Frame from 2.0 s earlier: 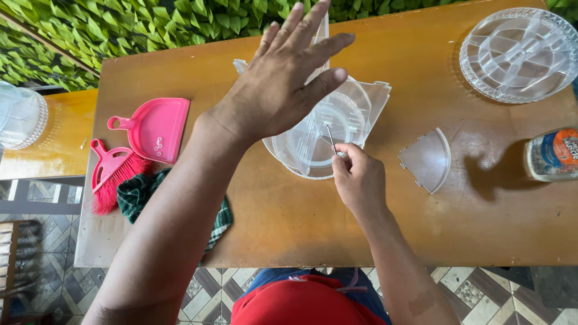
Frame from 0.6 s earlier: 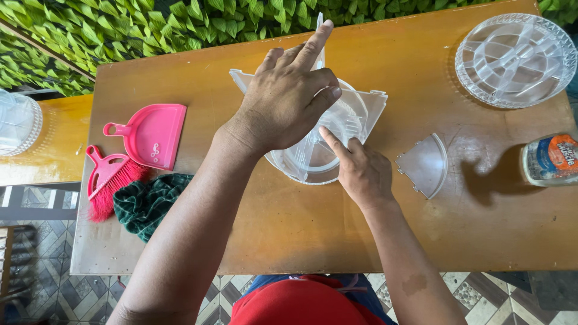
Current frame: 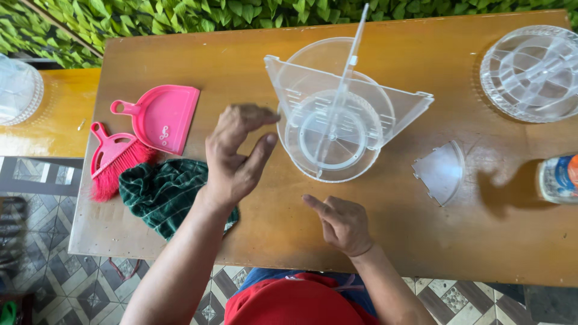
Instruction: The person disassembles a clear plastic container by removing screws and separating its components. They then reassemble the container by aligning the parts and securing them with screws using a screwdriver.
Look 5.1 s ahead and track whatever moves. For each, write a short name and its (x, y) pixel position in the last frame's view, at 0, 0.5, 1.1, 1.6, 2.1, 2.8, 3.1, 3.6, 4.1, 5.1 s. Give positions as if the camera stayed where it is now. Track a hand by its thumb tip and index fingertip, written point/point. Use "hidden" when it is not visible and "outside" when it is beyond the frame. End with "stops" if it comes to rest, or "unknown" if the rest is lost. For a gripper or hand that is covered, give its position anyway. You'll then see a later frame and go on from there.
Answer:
small yellow-handled screwdriver: hidden hidden hidden (167, 144) (189, 147) (196, 147) (199, 149) (261, 179) (376, 181) (396, 158)
clear plastic rotating organizer: (334, 113) (334, 113) (334, 113) (334, 113) (334, 113) (334, 113) (334, 113) (334, 113) (334, 113) (355, 114)
tiny white ring: hidden hidden hidden (181, 145) hidden hidden hidden (177, 96) stops
left hand: (272, 137)/(272, 122) (208, 175)/(208, 166) (162, 145)/(160, 144) (156, 137)/(156, 139) (151, 120)/(150, 119) (149, 102)/(148, 103) (153, 88)/(153, 91) (190, 90)/(192, 87) (280, 62)/(282, 58) (427, 82)/(404, 85)
right hand: (324, 207)/(306, 193) (218, 180)/(201, 159) (175, 158)/(160, 133) (174, 154)/(160, 129) (191, 153)/(185, 134) (195, 155)/(193, 138) (196, 155)/(194, 140) (258, 179)/(256, 162) (374, 177)/(374, 162) (391, 156)/(388, 145)

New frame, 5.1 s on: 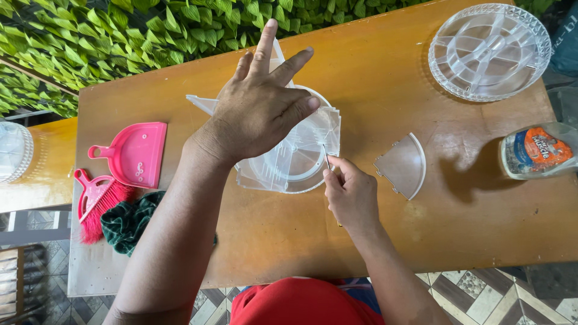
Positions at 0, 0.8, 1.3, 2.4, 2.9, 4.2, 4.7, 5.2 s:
small yellow-handled screwdriver: (331, 172) (325, 155) hidden (177, 208) (172, 205) (345, 201) (351, 173) (417, 169)
clear plastic rotating organizer: (284, 135) (283, 135) (280, 138) (224, 158) (224, 158) (286, 135) (291, 131) (291, 131)
clear wedge-shaped shelf: hidden hidden hidden hidden hidden (317, 152) (322, 160) (388, 167)
tiny white ring: hidden hidden hidden (134, 188) hidden (143, 147) stops
left hand: (315, 107)/(308, 108) (314, 106)/(308, 105) (308, 105)/(305, 100) (133, 190)/(134, 189) (121, 149)/(123, 149) (230, 169)/(222, 163) (286, 191)/(274, 134) (348, 237)/(352, 224)
right hand: (323, 172)/(323, 160) (333, 162)/(324, 149) (348, 163)/(325, 145) (170, 212)/(164, 191) (169, 211)/(165, 201) (337, 194)/(330, 189) (332, 164)/(329, 152) (399, 170)/(397, 162)

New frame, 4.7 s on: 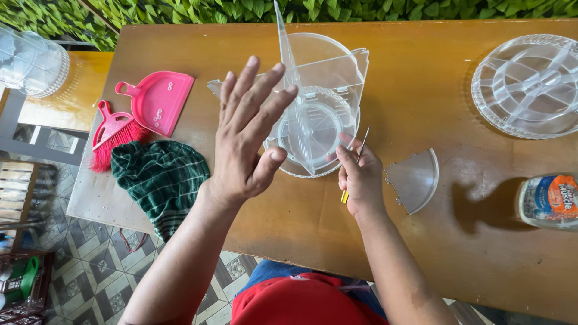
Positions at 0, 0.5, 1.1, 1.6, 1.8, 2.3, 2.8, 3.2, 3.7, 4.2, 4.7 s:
small yellow-handled screwdriver: (356, 164) (426, 178) (456, 194) (509, 164) hidden hidden hidden (303, 165) (290, 160) (286, 136) (305, 131)
clear plastic rotating organizer: (307, 108) (307, 108) (307, 108) (307, 108) (307, 108) (303, 112) (283, 114) (283, 114) (293, 116) stops
clear wedge-shaped shelf: (415, 181) (415, 181) (421, 175) (462, 159) (485, 149) (455, 160) stops
clear wedge-shaped shelf: (331, 143) (391, 168) (421, 172) (462, 157) (485, 147) (455, 159) stops
clear wedge-shaped shelf: hidden hidden hidden hidden hidden (316, 64) (318, 81) (318, 81) (330, 83) stops
left hand: (280, 148)/(286, 92) (333, 219)/(340, 206) (418, 214)/(419, 172) (432, 208)/(441, 177) (408, 204)/(416, 189) (316, 181)/(296, 159) (230, 156)/(233, 141) (269, 69)/(273, 35) (317, 61)/(332, 19) (314, 61)/(329, 18) (315, 59)/(327, 21)
right hand: (340, 149)/(340, 139) (407, 175)/(407, 167) (441, 194)/(453, 194) (498, 173)/(507, 166) (473, 159)/(485, 148) (358, 133)/(361, 104) (351, 173)/(341, 177) (302, 161)/(291, 151) (286, 144)/(284, 127) (279, 137)/(283, 113) (308, 140)/(306, 119)

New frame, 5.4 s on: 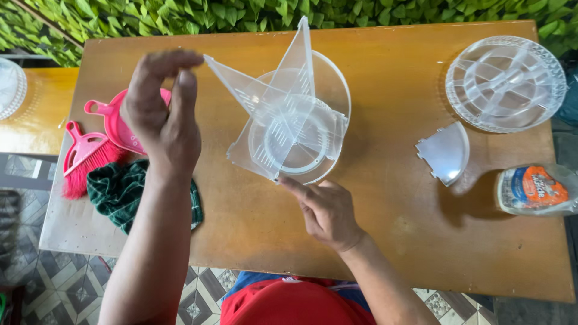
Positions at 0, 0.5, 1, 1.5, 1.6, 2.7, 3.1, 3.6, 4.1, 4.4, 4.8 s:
small yellow-handled screwdriver: hidden hidden (188, 163) (184, 166) (189, 179) (332, 167) (327, 169) (283, 154) (330, 168) (326, 163) (322, 140)
clear plastic rotating organizer: (291, 122) (291, 122) (291, 122) (291, 122) (291, 122) (303, 129) (296, 129) stops
clear wedge-shaped shelf: (326, 88) (326, 88) (326, 88) (326, 88) (326, 88) (349, 97) (344, 99) (338, 106) stops
tiny white ring: (277, 181) (202, 178) (172, 140) (146, 106) stops
left hand: (190, 74)/(194, 69) (187, 182)/(189, 175) (133, 119)/(129, 108) (124, 99)/(121, 95) (119, 95)/(119, 93) (350, 77)/(365, 50) (344, 79)/(360, 53) (340, 86)/(356, 61) (341, 78)/(360, 54) stops
right hand: (301, 195)/(282, 178) (199, 194)/(183, 171) (186, 173)/(179, 156) (185, 174)/(179, 162) (187, 183)/(182, 170) (327, 175)/(327, 171) (321, 170)/(328, 150) (292, 171)/(284, 148) (327, 178)/(331, 157) (323, 173)/(330, 148) (333, 170)/(327, 141)

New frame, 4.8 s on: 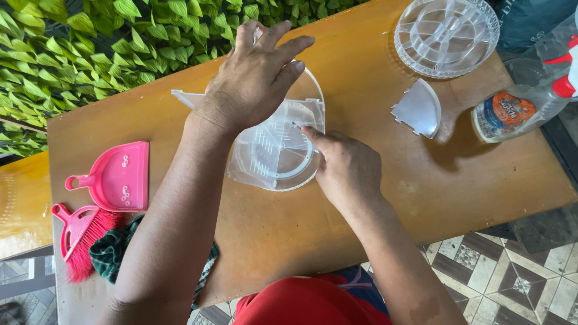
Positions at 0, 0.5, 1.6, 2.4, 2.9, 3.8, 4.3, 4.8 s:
small yellow-handled screwdriver: (302, 129) hidden (147, 213) (166, 204) (313, 192) (348, 139) (381, 132) (448, 107)
clear wedge-shaped shelf: (305, 92) (303, 93) (303, 93) (303, 93) (303, 93) (318, 111) (352, 117) (416, 104)
tiny white ring: (293, 124) (307, 127) (169, 197) (125, 162) stops
left hand: (297, 68)/(307, 39) (294, 60)/(301, 33) (133, 206)/(131, 200) (88, 170)/(87, 167) (219, 218)/(195, 181) (243, 163)/(231, 144) (308, 174)/(302, 150) (383, 171)/(389, 159)
right hand: (322, 152)/(306, 128) (335, 143)/(316, 122) (157, 216)/(139, 197) (165, 210)/(160, 197) (312, 179)/(307, 173) (343, 117)/(328, 108) (368, 117)/(362, 112) (431, 115)/(446, 97)

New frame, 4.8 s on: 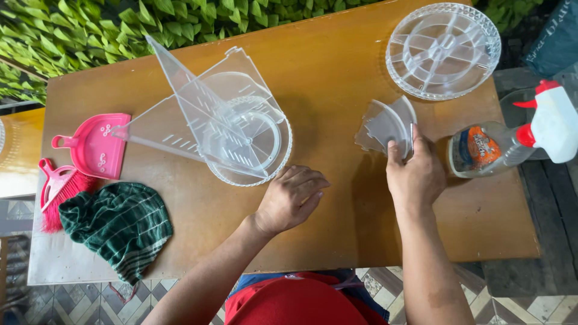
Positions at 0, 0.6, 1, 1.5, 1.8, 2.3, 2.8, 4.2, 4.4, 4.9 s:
small yellow-handled screwdriver: (413, 140) (386, 137) (373, 138) (335, 133) (281, 115) (294, 161) (270, 172) (236, 143) (242, 142) (246, 141)
clear plastic rotating organizer: (230, 126) (230, 126) (230, 126) (230, 126) (224, 130) (219, 126) (206, 131) (209, 128) stops
clear wedge-shaped shelf: (383, 129) (392, 116) (367, 119) (392, 129) stops
left hand: (318, 194)/(325, 184) (284, 193)/(289, 189) (285, 198)/(290, 192) (258, 191)/(251, 185) (251, 182)/(227, 160) (193, 167)/(192, 158) (166, 184)/(169, 175) (181, 88)/(184, 89) stops
right hand: (394, 145)/(414, 129) (390, 150)/(388, 132) (372, 143)/(376, 132) (313, 134)/(319, 113) (263, 120)/(265, 92) (276, 155)/(272, 148) (266, 168)/(263, 164) (238, 153)/(235, 138) (248, 150)/(240, 136) (248, 143)/(239, 130)

